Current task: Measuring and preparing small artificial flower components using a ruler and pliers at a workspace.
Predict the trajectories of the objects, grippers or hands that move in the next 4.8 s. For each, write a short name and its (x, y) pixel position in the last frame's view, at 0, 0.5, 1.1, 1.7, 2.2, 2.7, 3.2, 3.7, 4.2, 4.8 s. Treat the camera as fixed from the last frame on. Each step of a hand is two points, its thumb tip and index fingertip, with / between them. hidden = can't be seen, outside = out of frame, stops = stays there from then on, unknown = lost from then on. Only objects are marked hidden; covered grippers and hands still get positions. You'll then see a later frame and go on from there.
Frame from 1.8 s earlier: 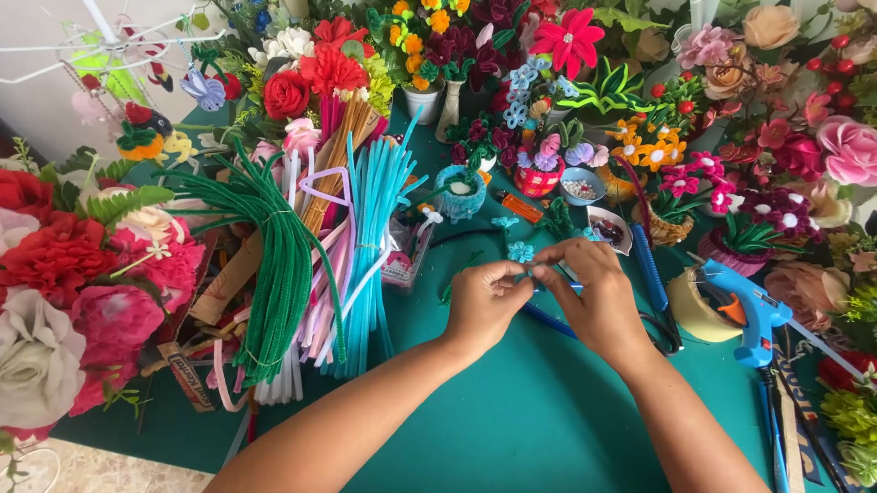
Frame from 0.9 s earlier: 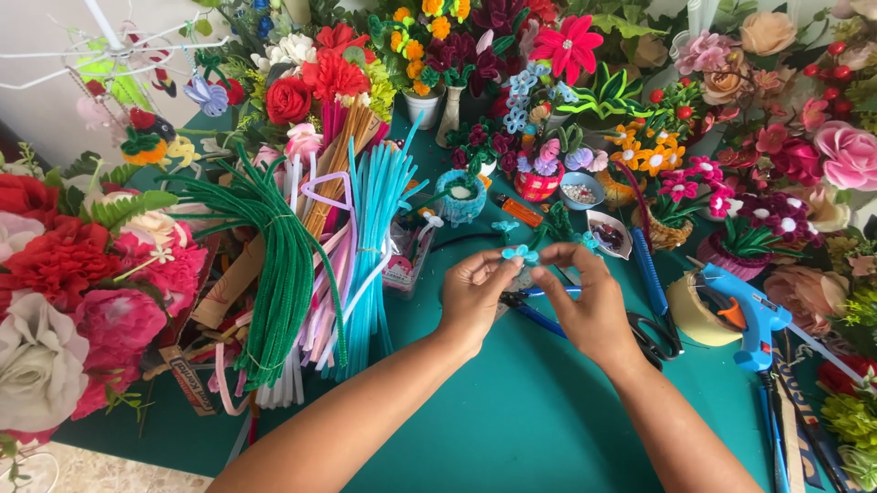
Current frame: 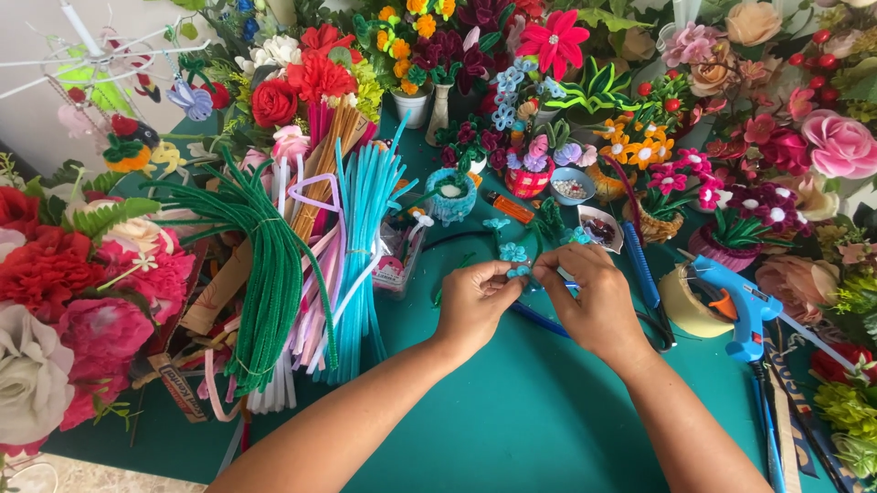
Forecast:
left hand: (523, 281)/(521, 269) (526, 281)/(523, 272) (516, 268)/(518, 259) (522, 277)/(525, 266) (524, 280)/(529, 271) (523, 274)/(525, 268) (528, 275)/(529, 271) (524, 275)/(526, 268) (521, 267)/(520, 249) (522, 272)/(524, 263)
right hand: (539, 270)/(537, 277) (545, 270)/(538, 277) (535, 265)/(536, 260) (537, 265)/(539, 276) (538, 268)/(535, 280) (539, 267)/(530, 260) (548, 270)/(541, 268) (535, 267)/(538, 280) (537, 265)/(539, 266) (540, 272)/(537, 276)

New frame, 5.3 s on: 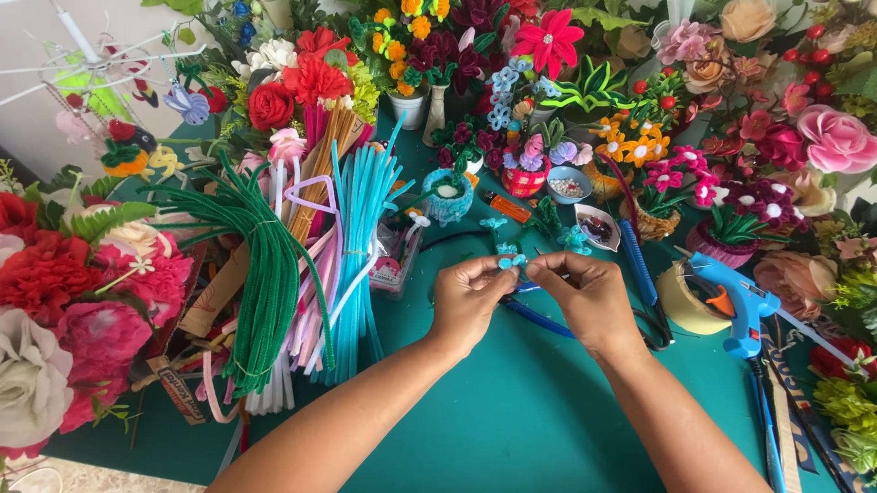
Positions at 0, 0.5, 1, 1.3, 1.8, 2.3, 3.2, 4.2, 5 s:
turquoise pipe-cleaner flower: (513, 262) (511, 258) (512, 261) (517, 265) (535, 280) (526, 286) (514, 262) (479, 238) (481, 237)
left hand: (519, 273)/(521, 261) (516, 268)/(518, 259) (517, 269)/(518, 262) (526, 269)/(524, 263) (523, 286)/(527, 268) (530, 288)/(519, 275) (542, 279)/(529, 269) (495, 250)/(493, 249) (482, 248)/(478, 246)
right hand: (535, 275)/(530, 278) (526, 266)/(523, 268) (533, 262)/(525, 265) (540, 270)/(519, 250) (529, 275)/(518, 275) (529, 284)/(513, 277) (531, 270)/(521, 273) (487, 299)/(467, 305) (516, 256)/(517, 244)

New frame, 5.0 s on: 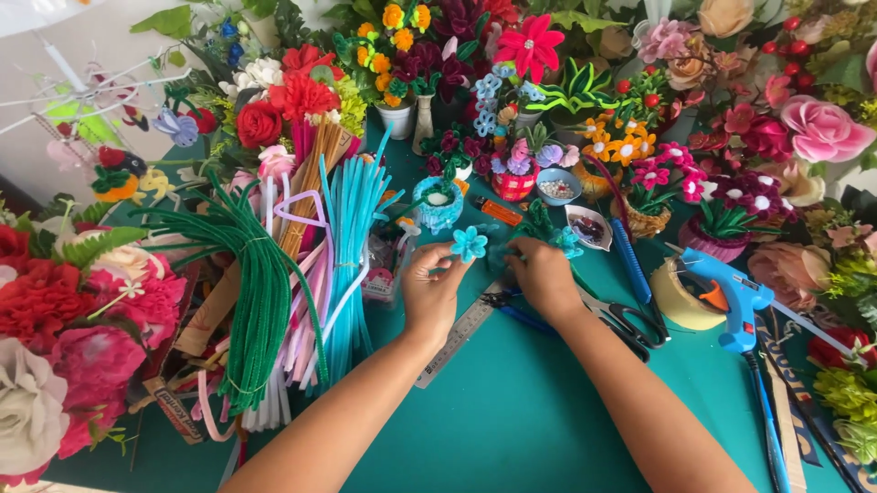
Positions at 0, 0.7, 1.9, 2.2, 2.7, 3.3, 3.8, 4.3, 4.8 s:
turquoise pipe-cleaner flower: (469, 244) (485, 264) hidden hidden hidden (496, 277) stops
turquoise pipe-cleaner flower: (502, 257) (508, 238) (489, 257) stops
left hand: (470, 254)/(466, 253) (483, 267)/(488, 257) (494, 268)/(492, 254) (490, 269)/(490, 255) (488, 272)/(492, 260) (491, 264)/(490, 252) (489, 269)/(490, 255) stops
right hand: (508, 260)/(509, 248) (527, 240)/(521, 234) (506, 253)/(504, 251) (505, 256)/(504, 254) (504, 260)/(493, 260) (501, 258)/(494, 253) (503, 261)/(499, 260) stops

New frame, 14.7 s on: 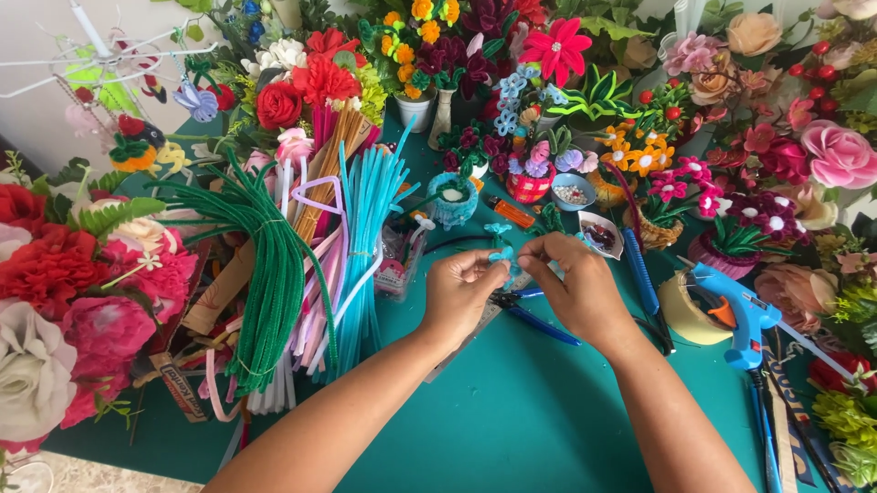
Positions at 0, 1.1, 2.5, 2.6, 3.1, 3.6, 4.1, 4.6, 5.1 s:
right hand: (525, 257)/(523, 260) (530, 258)/(530, 264) (516, 258)/(523, 246) (516, 259)/(520, 249) (516, 259)/(519, 246) (521, 255)/(519, 250) (521, 251)/(516, 260) (525, 256)/(515, 265) (528, 254)/(512, 237)

